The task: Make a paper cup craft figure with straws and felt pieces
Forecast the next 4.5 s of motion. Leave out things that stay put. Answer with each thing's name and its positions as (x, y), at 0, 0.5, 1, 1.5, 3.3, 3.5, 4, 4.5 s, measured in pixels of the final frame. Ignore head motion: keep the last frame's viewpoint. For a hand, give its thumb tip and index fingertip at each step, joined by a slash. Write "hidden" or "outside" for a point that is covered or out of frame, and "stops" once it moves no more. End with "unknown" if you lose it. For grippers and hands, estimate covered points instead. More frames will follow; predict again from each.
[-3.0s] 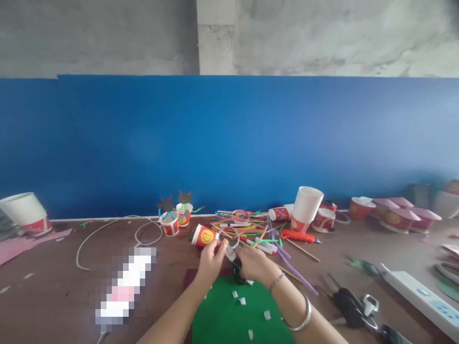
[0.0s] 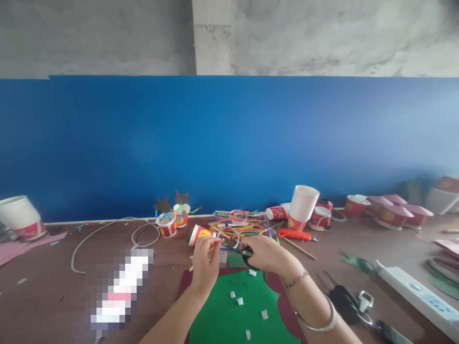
black scissors: (241, 251) (240, 251) (239, 252) (239, 251) (248, 256) (244, 264) (233, 268) (235, 271)
white tape roll: (223, 257) (225, 258) (224, 255) (224, 255) (217, 242) (216, 242) hidden hidden
yellow and orange straw strips: (192, 268) (191, 267) (191, 266) (213, 245) (216, 281) (208, 305) (213, 292) (218, 281)
left hand: (218, 244)/(220, 242) (220, 246)/(224, 245) (219, 246)/(224, 245) (218, 242)/(219, 238) (218, 238)/(216, 244) (220, 246)/(219, 247) (218, 259)/(222, 256) (220, 240)/(219, 244)
right hand: (253, 259)/(242, 254) (251, 256)/(239, 249) (249, 257)/(241, 254) (248, 258)/(240, 249) (250, 259)/(246, 253) (247, 272)/(243, 264) (240, 273)/(235, 259) (231, 246)/(226, 249)

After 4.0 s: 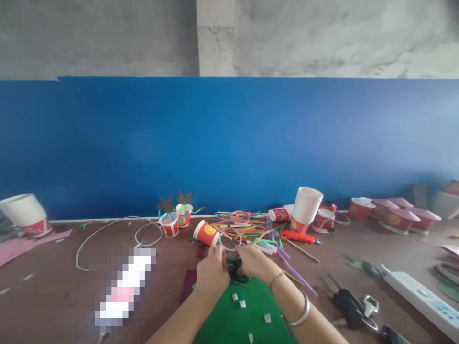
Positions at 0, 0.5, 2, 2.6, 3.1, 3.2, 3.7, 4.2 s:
red paper cup: (207, 233) (207, 233) (207, 233) (204, 223) (218, 244) (223, 248) (231, 251) (227, 252)
yellow and orange straw strips: (216, 293) (221, 282) (260, 273) (245, 258) (264, 270) (258, 245) (246, 244) (241, 254)
left hand: (220, 260)/(224, 257) (223, 241)/(222, 245) (222, 257)/(225, 248) (220, 251)/(223, 249) (231, 251)/(218, 236) (236, 258)/(221, 237) (241, 264)/(227, 237) (240, 265)/(224, 237)
right hand: (243, 274)/(237, 260) (233, 247)/(229, 250) (236, 239)/(235, 239) (213, 229)/(220, 233) (243, 228)/(238, 227) (265, 210)/(253, 211) (252, 223)/(244, 227) (241, 256)/(229, 256)

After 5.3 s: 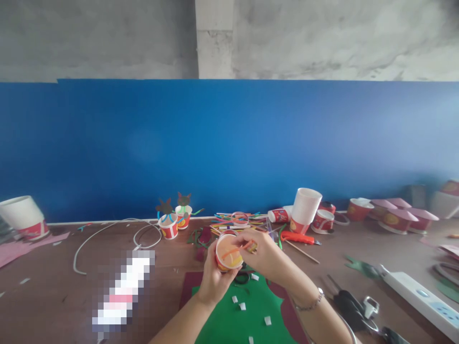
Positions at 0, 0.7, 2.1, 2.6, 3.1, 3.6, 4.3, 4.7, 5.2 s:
left hand: (237, 264)/(222, 238) (234, 264)/(226, 242) (235, 263)/(225, 241) (238, 265)/(227, 241) (242, 269)/(232, 241) (239, 272)/(234, 244) stops
right hand: (246, 251)/(233, 248) (254, 245)/(249, 251) (239, 247)/(235, 255) (235, 249)/(234, 257) (234, 247)/(230, 259) (235, 248)/(232, 259) (233, 247)/(228, 253) (235, 249)/(230, 254) (233, 244)/(228, 247)

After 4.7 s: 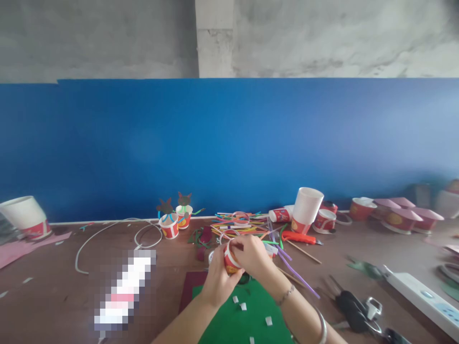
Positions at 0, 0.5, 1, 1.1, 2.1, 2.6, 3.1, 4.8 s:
red paper cup: (232, 258) (231, 258) (232, 257) (231, 257) (226, 247) (216, 244) (216, 243) (229, 252)
yellow and orange straw strips: hidden hidden hidden hidden (249, 228) (276, 264) (282, 270) hidden
left hand: (237, 267)/(232, 245) (238, 268)/(234, 246) (235, 266)/(231, 244) (236, 266)/(231, 244) (235, 259)/(221, 237) (228, 250)/(214, 239) (226, 250)/(213, 239) (227, 254)/(226, 244)
right hand: (235, 249)/(231, 253) (233, 244)/(228, 247) (234, 247)/(229, 249) (234, 248)/(229, 249) (254, 223)/(250, 222) (264, 259)/(260, 256) (275, 249)/(272, 250) unknown

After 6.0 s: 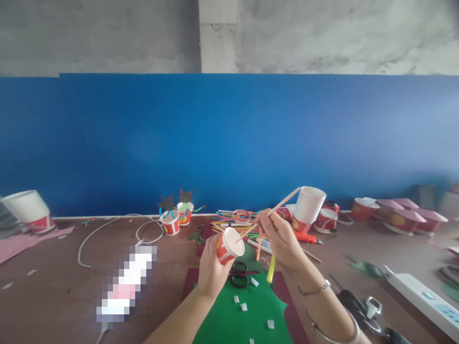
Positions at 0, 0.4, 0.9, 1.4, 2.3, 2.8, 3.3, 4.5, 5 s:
red paper cup: (230, 246) (233, 247) (232, 247) (233, 253) (236, 249) (223, 240) (222, 241) (256, 290) (249, 281)
yellow and orange straw strips: (272, 267) (256, 274) (259, 280) (257, 287) (269, 281) (267, 241) (259, 252) (249, 247) (245, 250)
wooden stick: (268, 214) (250, 222) (243, 227) (235, 234) (264, 219) (273, 212) (253, 253) hidden hidden
left hand: (231, 252)/(224, 234) (232, 253)/(228, 235) (231, 253)/(228, 234) (235, 256)/(232, 238) (241, 261)/(229, 236) (227, 249)/(215, 234) (229, 247)/(215, 234) (255, 311)/(256, 269) (256, 299)/(247, 259)
right hand: (261, 214)/(255, 223) (244, 228)/(241, 236) (237, 235)/(240, 247) (236, 239)/(238, 249) (254, 223)/(252, 236) (264, 211)/(263, 222) (253, 227)/(251, 238) (241, 235)/(239, 229) (236, 229)/(231, 233)

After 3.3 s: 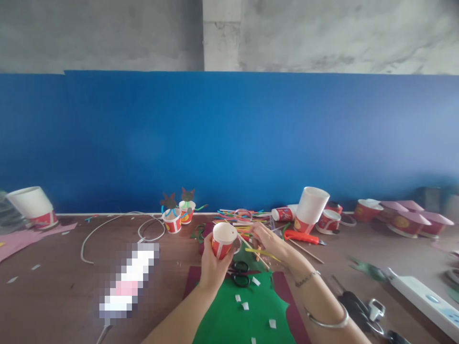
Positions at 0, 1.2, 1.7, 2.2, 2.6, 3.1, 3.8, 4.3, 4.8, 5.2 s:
red paper cup: (224, 240) (258, 290) (251, 280) (249, 272) (235, 248) (237, 253) (234, 253) (235, 253) stops
yellow and orange straw strips: (261, 252) (251, 247) (247, 249) (240, 247) (251, 235) (245, 251) (241, 247) (239, 250) (239, 254) (239, 258)
left hand: (231, 246)/(217, 233) (257, 311)/(258, 269) (258, 299)/(250, 258) (254, 289)/(245, 252) (239, 259)/(232, 241) (242, 265)/(235, 241) (241, 267)/(236, 243) (238, 267)/(234, 242) (241, 272)/(241, 248) (241, 269)/(238, 247)
right hand: (255, 226)/(253, 238) (243, 234)/(241, 228) (239, 228)/(233, 232) (244, 238)/(245, 244) (262, 228)/(257, 226) (262, 247)/(254, 250) (249, 241)/(246, 250) (250, 243)/(248, 253) (242, 251)/(241, 262) (242, 246)/(237, 261)

